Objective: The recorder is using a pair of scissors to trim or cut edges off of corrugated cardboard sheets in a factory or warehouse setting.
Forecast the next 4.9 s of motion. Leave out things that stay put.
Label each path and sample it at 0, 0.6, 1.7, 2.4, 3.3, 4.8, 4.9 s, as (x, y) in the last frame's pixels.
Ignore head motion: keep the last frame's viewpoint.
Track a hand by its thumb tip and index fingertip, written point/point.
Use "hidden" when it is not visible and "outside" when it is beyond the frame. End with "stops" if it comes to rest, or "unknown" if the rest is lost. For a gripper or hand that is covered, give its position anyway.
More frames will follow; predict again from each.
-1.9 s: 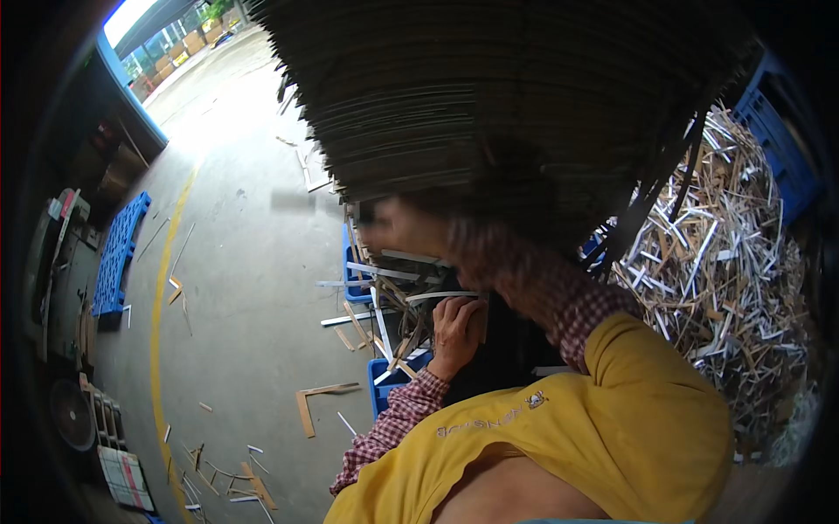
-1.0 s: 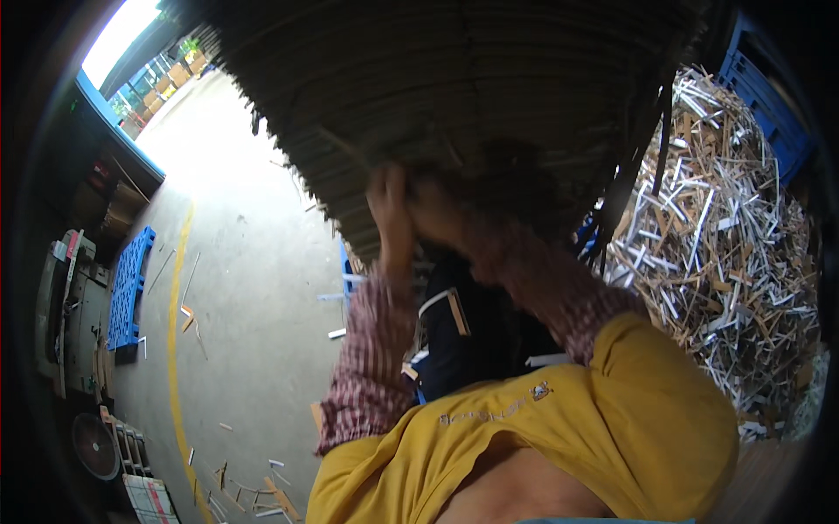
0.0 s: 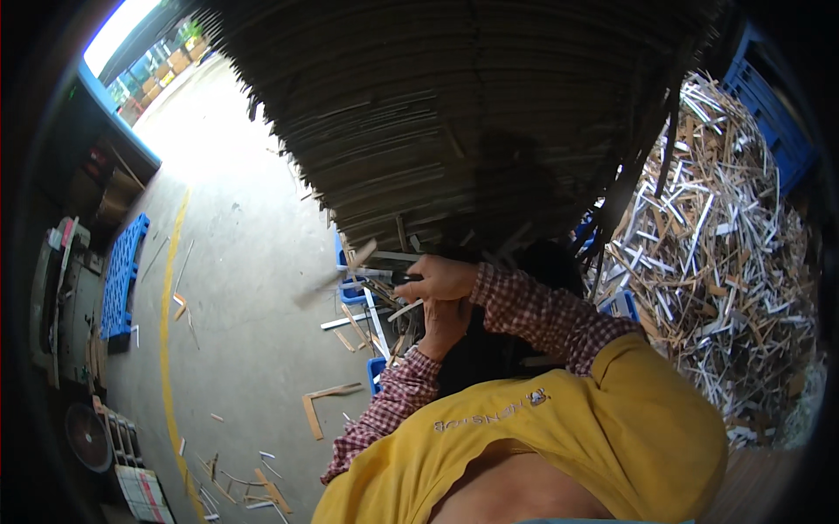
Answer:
black-handled scissors: (389, 276) (347, 136) (400, 149) (416, 214) (450, 202) (375, 156) (369, 151)
right hand: (399, 295)/(406, 283) (334, 123)/(344, 142) (391, 143)/(395, 160) (405, 227)/(417, 232) (444, 219)/(449, 211) (365, 156)/(373, 171) (356, 147)/(363, 165)

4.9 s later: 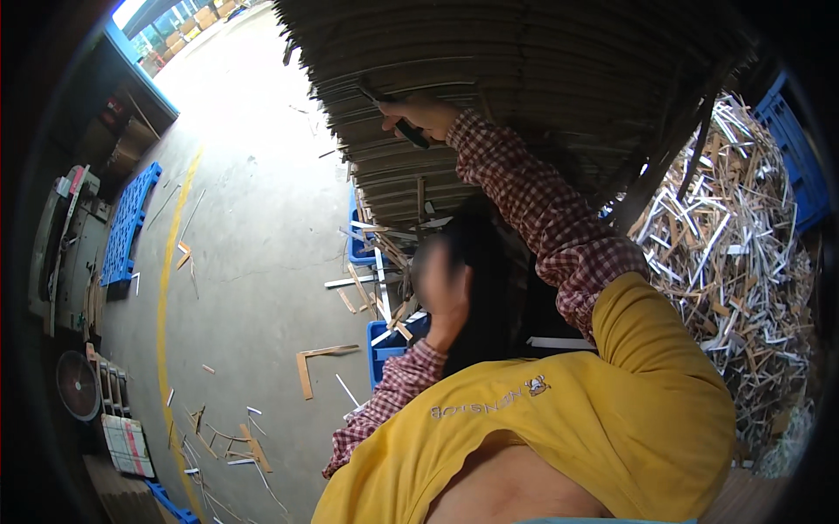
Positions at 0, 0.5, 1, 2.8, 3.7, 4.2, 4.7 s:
black-handled scissors: (391, 113) (335, 252) (382, 103) (396, 103) (468, 160) (511, 162) (516, 85)
long cardboard strip: hidden hidden hidden hidden (438, 108) (399, 102) (406, 101)
L-shaped cardboard offcut: hidden hidden hidden hidden (446, 253) (461, 238) (461, 238)
left hand: (458, 265)/(433, 244) (467, 276)/(459, 254) (475, 274)/(466, 250) (465, 272)/(457, 251) (425, 258)/(422, 241) (386, 156)/(372, 145) (399, 131)/(395, 133)
right hand: (378, 107)/(383, 127) (346, 260)/(362, 259) (374, 117)/(387, 134) (386, 110)/(394, 127) (457, 175)/(458, 186) (506, 173)/(496, 174) (514, 96)/(535, 116)

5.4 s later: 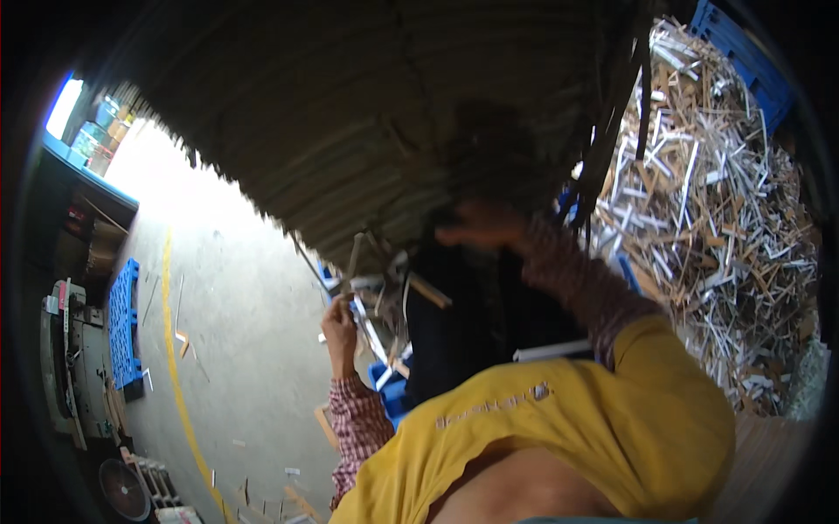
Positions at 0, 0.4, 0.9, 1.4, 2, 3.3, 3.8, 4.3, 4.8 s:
black-handled scissors: (443, 220) (402, 187) (327, 185) (322, 181) (317, 178) (347, 207) (404, 223) (439, 148) (455, 169)
left hand: (345, 300)/(347, 296) (349, 298)/(337, 284) (294, 237)/(287, 216) (312, 238)/(321, 220) (299, 197)/(314, 177) (322, 171)/(343, 186) (418, 235)/(413, 219) (413, 278)/(401, 260) (373, 188)/(363, 189)
right hand: (437, 230)/(441, 220) (402, 214)/(413, 225) (321, 188)/(336, 201) (319, 245)/(322, 242) (310, 197)/(323, 204) (325, 185)/(335, 202) (410, 255)/(409, 252) (443, 173)/(445, 181) (456, 193)/(460, 202)

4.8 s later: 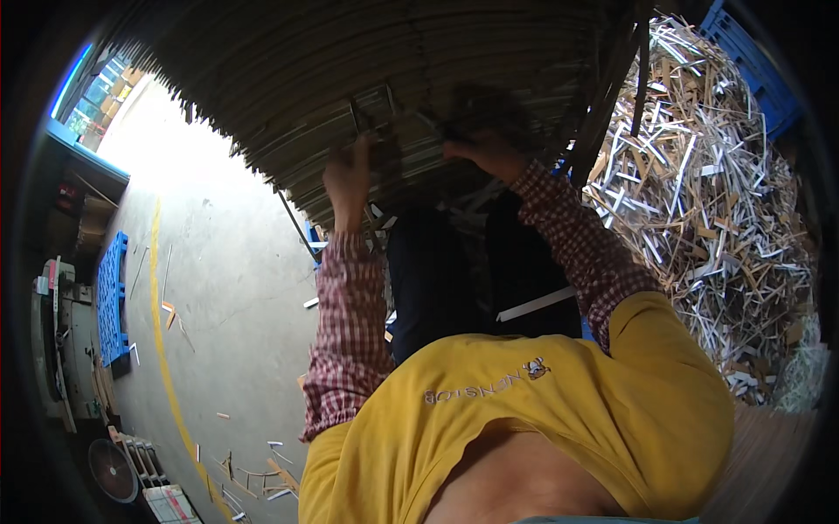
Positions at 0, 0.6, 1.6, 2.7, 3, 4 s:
black-handled scissors: (446, 131) (413, 136) (397, 262) (423, 185) (368, 163) (340, 135)
long bent cardboard strip: hidden hidden hidden (303, 163) (284, 155) (315, 162)
left hand: (361, 146)/(351, 149) (385, 255)/(375, 236) (424, 272)/(415, 256) (429, 259)/(421, 242) (305, 169)/(322, 162) (286, 160)/(297, 161)
right hand: (445, 154)/(450, 164) (404, 164)/(412, 175) (407, 245)/(403, 231) (419, 203)/(415, 198) (380, 182)/(380, 189) (326, 148)/(344, 160)

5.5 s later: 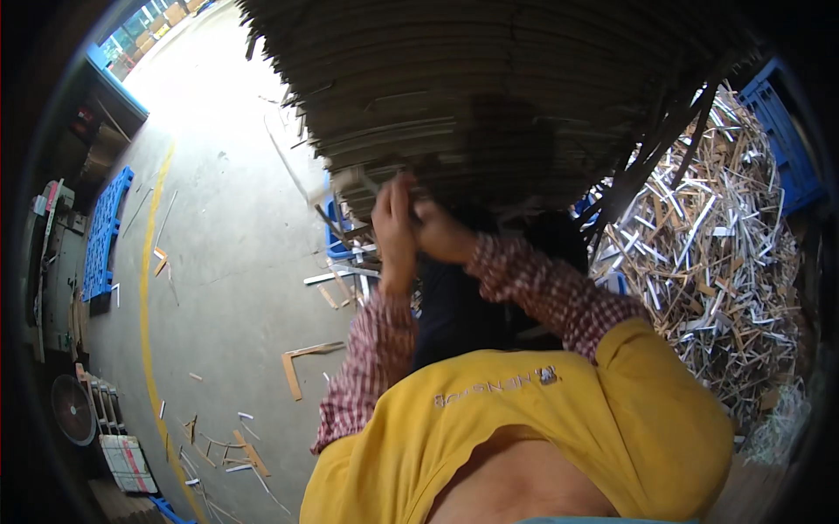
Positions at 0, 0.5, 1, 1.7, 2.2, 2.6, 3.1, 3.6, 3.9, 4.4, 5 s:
black-handled scissors: (413, 199) (458, 118) (425, 226) (436, 145) (431, 142) (376, 173) (356, 124) (425, 177) (438, 211) (457, 276) (442, 145)
long cardboard strip: hidden hidden hidden hidden hidden hidden hidden (387, 143) (401, 152) (416, 128) (413, 204)
left hand: (387, 187)/(400, 175) (416, 227)/(404, 207) (380, 205)/(405, 191) (416, 136)/(421, 122) (387, 151)/(395, 141) (316, 198)/(326, 191) (334, 139)/(347, 125) (401, 182)/(411, 173) (381, 217)/(374, 206) (423, 171)/(408, 158) (398, 215)/(393, 205)
right hand: (396, 202)/(395, 207) (451, 116)/(447, 141) (429, 238)/(437, 251) (430, 130)/(430, 154) (406, 167)/(408, 170) (384, 192)/(395, 203) (344, 136)/(345, 155) (421, 204)/(420, 204) (439, 225)/(445, 233) (460, 291)/(466, 296) (449, 157)/(444, 168)

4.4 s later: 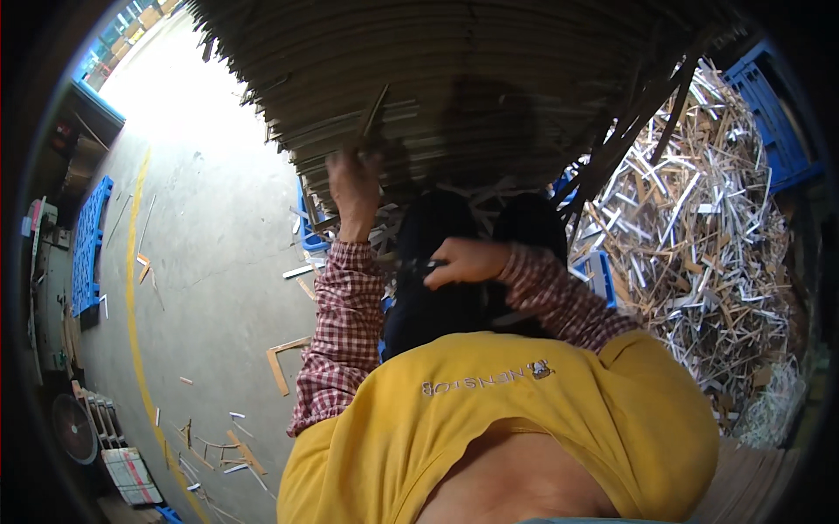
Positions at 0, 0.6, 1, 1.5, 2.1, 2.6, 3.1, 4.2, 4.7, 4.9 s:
black-handled scissors: (422, 266) (398, 134) (348, 133) (346, 132) (353, 220) (369, 166) (336, 158) (365, 145) (363, 139) (405, 200)
long cardboard strip: (372, 118) (376, 195) hidden hidden hidden hidden hidden hidden hidden hidden
left hand: (382, 161)/(366, 149) (362, 208)/(356, 198) (335, 144)/(342, 130) (329, 148)/(338, 134) (310, 197)/(331, 183) (331, 175)/(346, 164) (295, 180)/(305, 171) (356, 147)/(360, 138) (354, 142)/(362, 136) (402, 192)/(406, 183)
right hand: (425, 281)/(433, 286) (405, 146)/(402, 157) (339, 134)/(344, 157) (333, 143)/(341, 159) (359, 233)/(366, 244) (357, 178)/(361, 186) (330, 162)/(339, 175) (354, 161)/(355, 159) (352, 163)/(356, 164) (393, 208)/(392, 198)

